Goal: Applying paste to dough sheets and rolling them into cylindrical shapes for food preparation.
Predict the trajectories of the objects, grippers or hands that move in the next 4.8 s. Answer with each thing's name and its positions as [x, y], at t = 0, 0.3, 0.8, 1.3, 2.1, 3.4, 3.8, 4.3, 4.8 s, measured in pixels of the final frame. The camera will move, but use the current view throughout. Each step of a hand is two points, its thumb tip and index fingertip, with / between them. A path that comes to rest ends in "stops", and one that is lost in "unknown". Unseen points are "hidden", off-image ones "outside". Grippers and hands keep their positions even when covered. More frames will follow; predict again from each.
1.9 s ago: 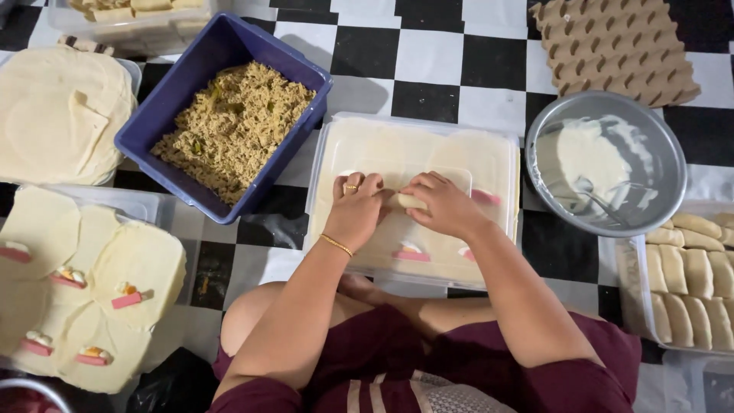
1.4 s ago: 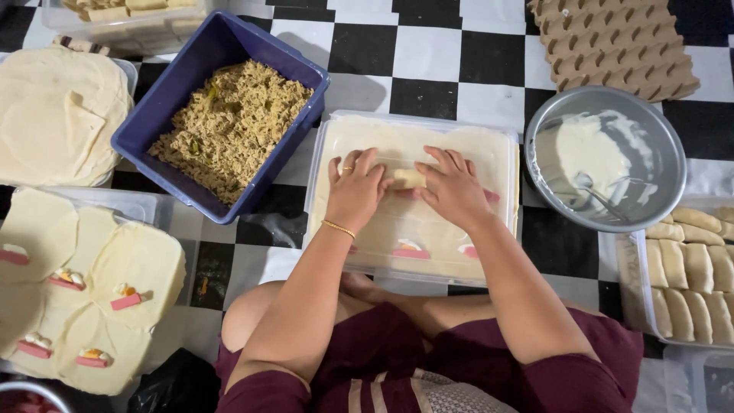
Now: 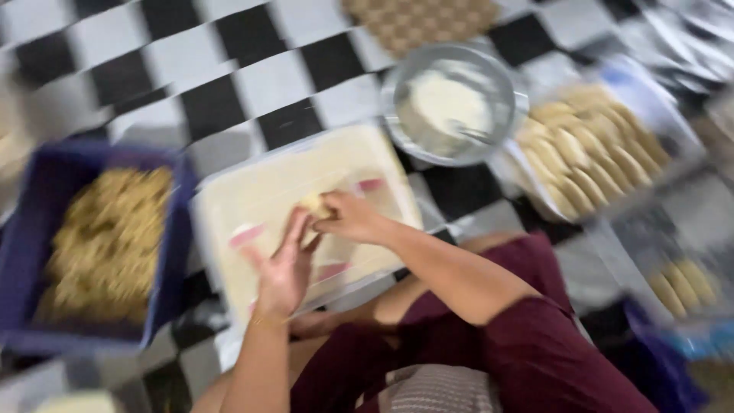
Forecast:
rolled dough cylinder: [314, 206] [410, 153] [523, 123] [520, 126] hidden hidden hidden [530, 119] [530, 119]
clear plastic lid: [307, 224] [304, 221] [304, 234] [310, 224] [233, 243] [12, 322] stops
tray of dough sheets with sausage and egg: [63, 404] [63, 404] [63, 404] [63, 404] [63, 404] outside outside outside [278, 206]
pink sausage strip: outside outside outside outside outside outside outside [154, 335] [372, 153]
left hand: [240, 255]/[298, 209] [236, 247]/[239, 242] [214, 260]/[206, 256] [208, 262]/[194, 251] [159, 286]/[157, 277] outside outside outside [343, 297]/[321, 257]
right hand: [312, 232]/[315, 216] [408, 160]/[402, 149] [544, 132]/[530, 112] [536, 129]/[523, 121] [453, 174]/[443, 171] [440, 193]/[441, 195] [449, 197]/[447, 196] [375, 258]/[349, 245] [406, 164]/[383, 160]

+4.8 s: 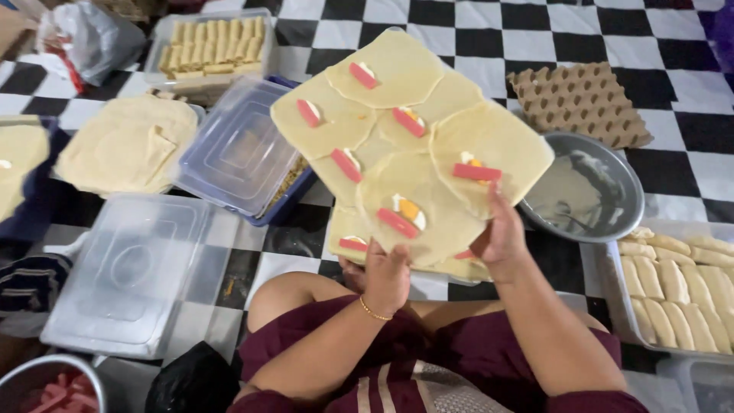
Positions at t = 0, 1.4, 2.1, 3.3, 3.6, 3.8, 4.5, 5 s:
tray of dough sheets with sausage and egg: [407, 147] [400, 221] [402, 223] [377, 239] [368, 238] [368, 235] [400, 239] [402, 240]
metal spoon: [576, 221] [576, 221] [576, 221] [572, 211] [573, 210] [537, 218] [518, 190] [554, 187]
pink sausage strip: [476, 173] [451, 201] [453, 200] [461, 200] stops
left hand: [402, 249]/[400, 220] [318, 193]/[316, 206] [328, 205]/[309, 203] [316, 200]/[304, 198] [310, 195]/[304, 198] [310, 190]/[310, 198] [318, 191]/[317, 203] [318, 190]/[315, 199]
right hand: [499, 188]/[482, 181] [469, 226]/[478, 211] [466, 212]/[465, 204] [583, 218]/[585, 221] [580, 222]/[582, 224] [547, 224]/[545, 228] [542, 214]/[534, 209] [568, 207]/[569, 203]

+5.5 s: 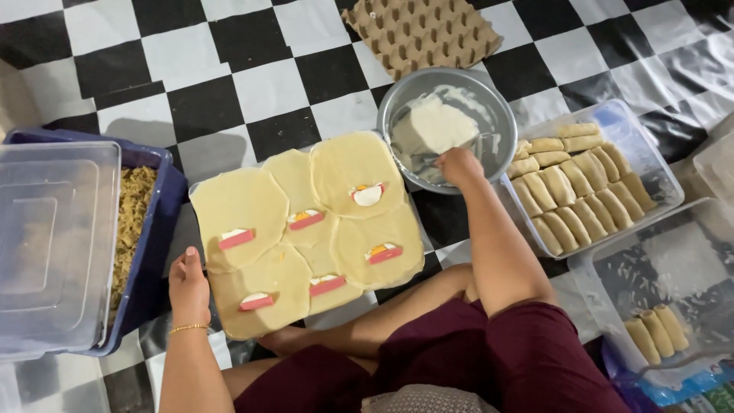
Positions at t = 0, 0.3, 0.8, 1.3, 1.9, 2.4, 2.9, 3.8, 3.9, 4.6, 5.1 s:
metal spoon: [434, 164] [415, 152] [384, 148] [406, 127] [432, 149] [410, 147] [259, 215] [435, 144] [424, 151] [418, 155] [406, 237]
left hand: [190, 245]/[189, 252] [191, 246]/[192, 252] [192, 248]/[196, 252] [192, 244]/[194, 247] [191, 250]/[195, 255] [192, 246]/[193, 250] [195, 239]/[197, 242] [175, 249]/[182, 255] [177, 249]/[183, 253] [174, 248]/[175, 256] [174, 238]/[180, 243]
right hand: [445, 165]/[441, 166] [441, 160]/[432, 158] [417, 168]/[408, 160] [435, 150]/[430, 148] [446, 159]/[442, 157] [433, 158]/[425, 155] [314, 219]/[294, 213] [448, 154]/[450, 154] [438, 158]/[439, 161] [441, 172]/[435, 166] [449, 255]/[430, 237]

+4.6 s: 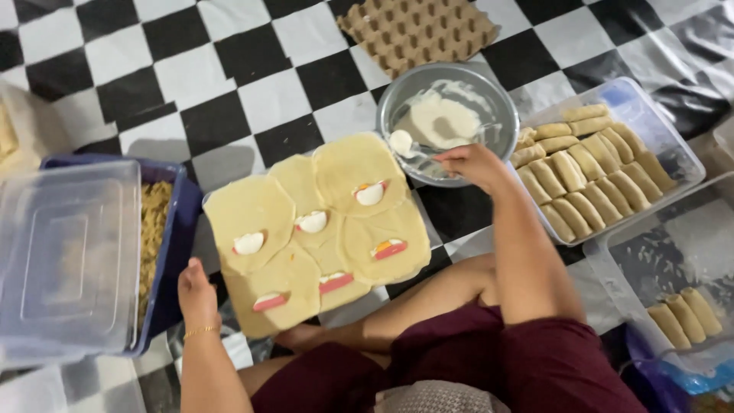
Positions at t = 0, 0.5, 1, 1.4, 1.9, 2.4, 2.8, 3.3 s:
metal spoon: [417, 150] [408, 232] [469, 143] [425, 141] [407, 131] [348, 245] [368, 245] [446, 145]
left hand: [190, 260]/[193, 268] [188, 251]/[195, 255] [190, 254]/[193, 261] [191, 251]/[196, 259] [194, 255]/[198, 262] [195, 252]/[203, 254] [192, 255]/[199, 258] [191, 255]/[196, 260]
right hand: [443, 166]/[437, 160] [452, 249]/[432, 232] [490, 151]/[492, 148] [440, 148]/[439, 149] [427, 146]/[421, 143] [389, 252]/[372, 247] [403, 252]/[391, 248] [461, 149]/[464, 150]

